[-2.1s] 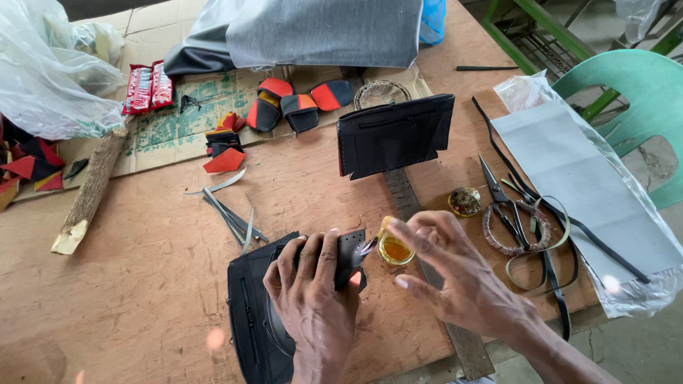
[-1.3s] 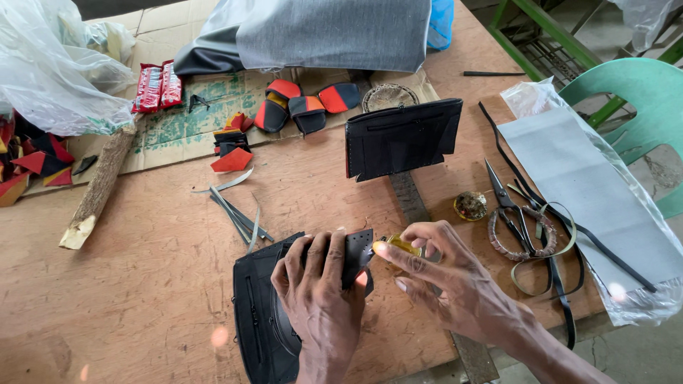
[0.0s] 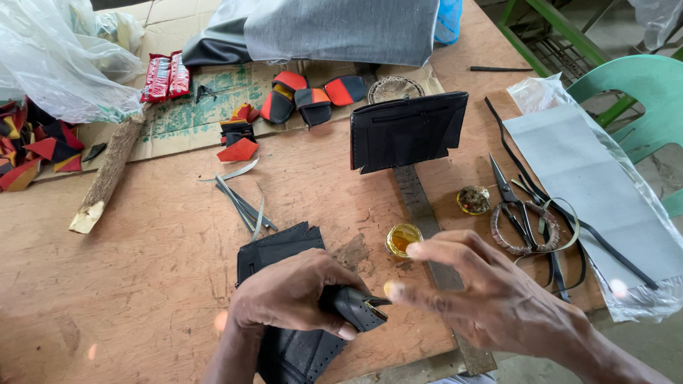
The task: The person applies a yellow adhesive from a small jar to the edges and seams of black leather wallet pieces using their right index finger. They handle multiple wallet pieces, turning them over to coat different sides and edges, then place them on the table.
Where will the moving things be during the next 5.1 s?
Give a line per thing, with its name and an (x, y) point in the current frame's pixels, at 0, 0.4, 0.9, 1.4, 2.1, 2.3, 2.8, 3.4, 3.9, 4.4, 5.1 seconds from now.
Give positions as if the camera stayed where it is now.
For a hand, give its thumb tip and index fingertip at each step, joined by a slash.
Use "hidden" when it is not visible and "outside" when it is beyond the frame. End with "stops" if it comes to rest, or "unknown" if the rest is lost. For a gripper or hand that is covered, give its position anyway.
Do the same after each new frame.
black leather zippered wallet piece: (315, 329) (320, 333) (317, 336) (312, 339) (312, 333) (302, 301) (287, 287) (287, 286) (286, 286) (284, 286) (284, 295)
left hand: (352, 347)/(366, 310) (355, 352)/(366, 324) (350, 359)/(365, 324) (338, 358)/(361, 313) (352, 353)/(374, 305) (355, 316)/(358, 266) (348, 283)/(347, 236) (347, 281)/(347, 236) (350, 278)/(346, 235) (351, 276)/(351, 230) (355, 287)/(351, 266)
right hand: (435, 310)/(389, 294) (433, 305)/(382, 304) (421, 310)/(387, 311) (435, 307)/(404, 311) (428, 297)/(396, 294) (444, 278)/(412, 254) (412, 292)/(388, 251) (433, 267)/(396, 247) (431, 268)/(391, 250) (423, 279)/(386, 260) (422, 270)/(381, 270)

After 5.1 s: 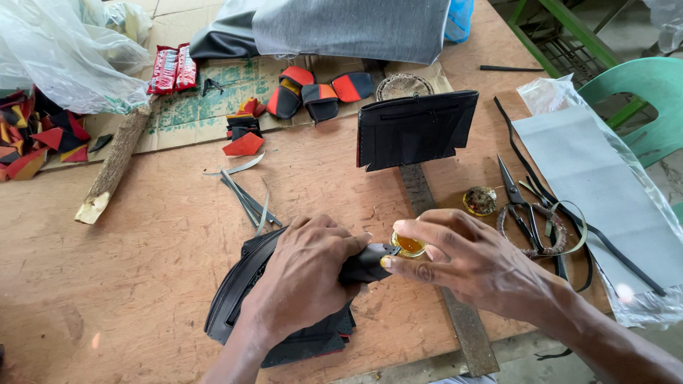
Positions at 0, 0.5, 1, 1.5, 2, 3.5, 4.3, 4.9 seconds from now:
black leather zippered wallet piece: (288, 290) (295, 301) (306, 317) (310, 320) (307, 320) (326, 304) (336, 276) (309, 270)
left hand: (359, 283)/(356, 263) (360, 303)/(363, 256) (361, 323)/(376, 272) (362, 325)/(382, 277) (357, 319)/(375, 274) (280, 321)/(346, 253) (355, 261)/(330, 223) (372, 260)/(339, 218)
right hand: (427, 268)/(386, 267) (429, 277)/(389, 268) (428, 276)/(392, 269) (423, 269)/(392, 271) (421, 269)/(389, 272) (354, 259)/(377, 173) (410, 269)/(421, 182) (423, 274)/(411, 248)

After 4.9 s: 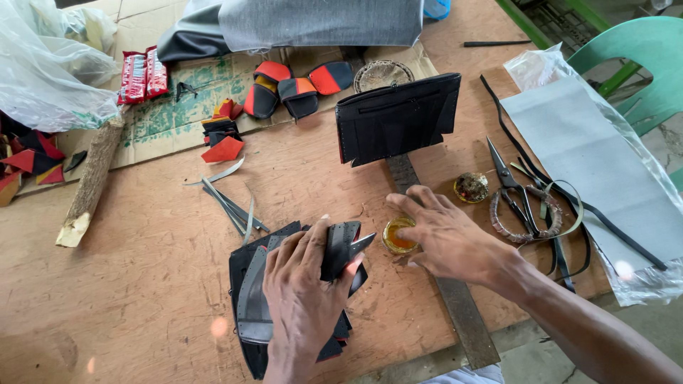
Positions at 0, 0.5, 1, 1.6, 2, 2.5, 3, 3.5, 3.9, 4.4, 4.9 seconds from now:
black leather zippered wallet piece: (293, 277) (289, 277) (287, 278) (285, 278) (283, 280) (286, 284) (304, 311) (304, 316) (295, 304) (250, 297) (252, 294)
left hand: (359, 261)/(321, 221) (346, 252)/(304, 214) (347, 252)/(307, 220) (346, 252)/(308, 220) (344, 253)/(308, 221) (351, 255)/(319, 230) (348, 343)/(363, 284) (343, 358)/(357, 299) (344, 347)/(352, 296) (338, 278)/(323, 230) (338, 274)/(320, 225)
right hand: (414, 269)/(401, 242) (431, 264)/(414, 237) (387, 288)/(368, 221) (397, 260)/(368, 230) (397, 251)/(368, 234) (391, 261)/(358, 244) (411, 285)/(370, 281) (422, 303)/(380, 308) (418, 291)/(369, 295) (416, 276)/(377, 254) (417, 259)/(380, 239)

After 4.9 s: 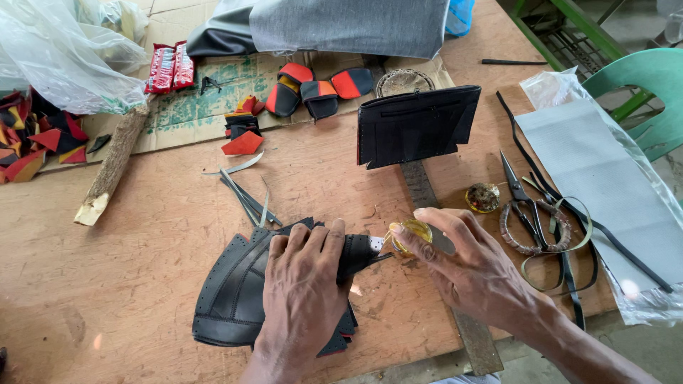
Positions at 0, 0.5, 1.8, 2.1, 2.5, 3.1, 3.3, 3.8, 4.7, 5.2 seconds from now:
black leather zippered wallet piece: (267, 284) (267, 282) (284, 277) (289, 280) (297, 285) (303, 296) (302, 295) (310, 302) (331, 292) (348, 270)
left hand: (351, 272)/(337, 223) (352, 269)/(337, 220) (363, 292)/(363, 243) (367, 301)/(364, 250) (365, 312)/(364, 263) (363, 317)/(364, 271) (362, 315)/(358, 276) (364, 324)/(369, 282) (377, 318)/(378, 282) (348, 301)/(390, 239)
right hand: (428, 264)/(395, 240) (422, 269)/(387, 249) (417, 261)/(383, 264) (421, 262)/(387, 259) (417, 264)/(383, 268) (425, 266)/(388, 266) (420, 253)/(388, 262) (434, 262)/(392, 266) (447, 266)/(409, 264) (559, 233)/(602, 192)

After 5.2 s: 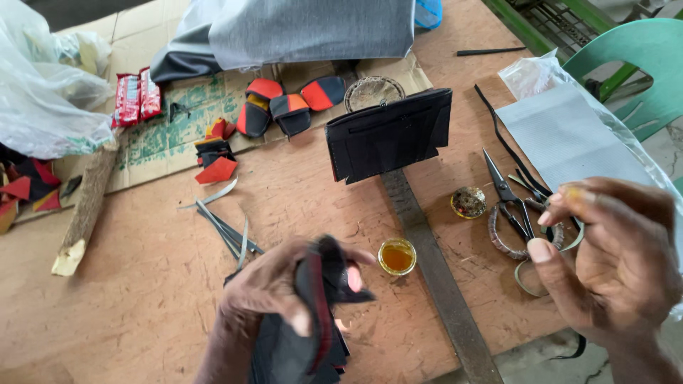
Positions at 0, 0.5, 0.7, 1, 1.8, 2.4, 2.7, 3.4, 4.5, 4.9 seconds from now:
black leather zippered wallet piece: (315, 304) (333, 272) (338, 262) (363, 220) (386, 238) (436, 246) (469, 232) (430, 266) (373, 261) (378, 263)
small jar of yellow adhesive: (397, 257) hidden hidden hidden (505, 258) hidden hidden (503, 245) (486, 229) (486, 229)
left hand: (311, 343)/(361, 261) (251, 262)/(319, 184) (293, 218)/(319, 181) (293, 267)/(284, 227) (339, 269)/(331, 238) (370, 274)/(360, 248) (437, 290)/(369, 224) (453, 276)/(394, 197) (428, 266)/(405, 214) (430, 257)/(405, 214)
right hand: (530, 244)/(567, 203) (433, 298)/(447, 194) (450, 250)/(448, 189) (477, 242)/(469, 163) (478, 274)/(542, 214) (542, 260)/(553, 193) (552, 259)/(559, 184) (492, 268)/(530, 193) (515, 267)/(506, 236) (525, 281)/(544, 219)

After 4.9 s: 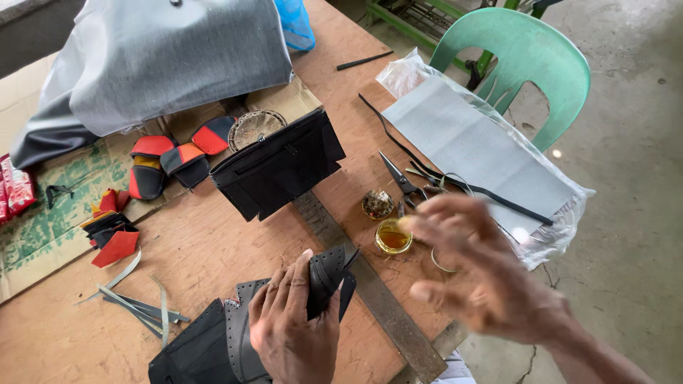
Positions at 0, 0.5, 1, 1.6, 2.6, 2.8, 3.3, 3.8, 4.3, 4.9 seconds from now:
black leather zippered wallet piece: (288, 309) (286, 310) (283, 309) (280, 312) (310, 331) (311, 333) (303, 346) (303, 349) (301, 354) (300, 348)
left hand: (339, 285)/(302, 252) (337, 288)/(304, 249) (338, 292)/(306, 248) (338, 290)/(305, 250) (327, 330)/(318, 280) (334, 325)/(329, 277) (327, 331)/(334, 290) (323, 334)/(332, 288) (324, 348)/(344, 295) (333, 361)/(360, 312)
right hand: (414, 287)/(408, 228) (395, 292)/(382, 235) (396, 278)/(378, 247) (384, 289)/(361, 269) (410, 262)/(387, 231) (406, 262)/(408, 241) (408, 302)/(385, 261) (409, 325)/(383, 291) (414, 319)/(378, 311) (414, 322)/(369, 318)

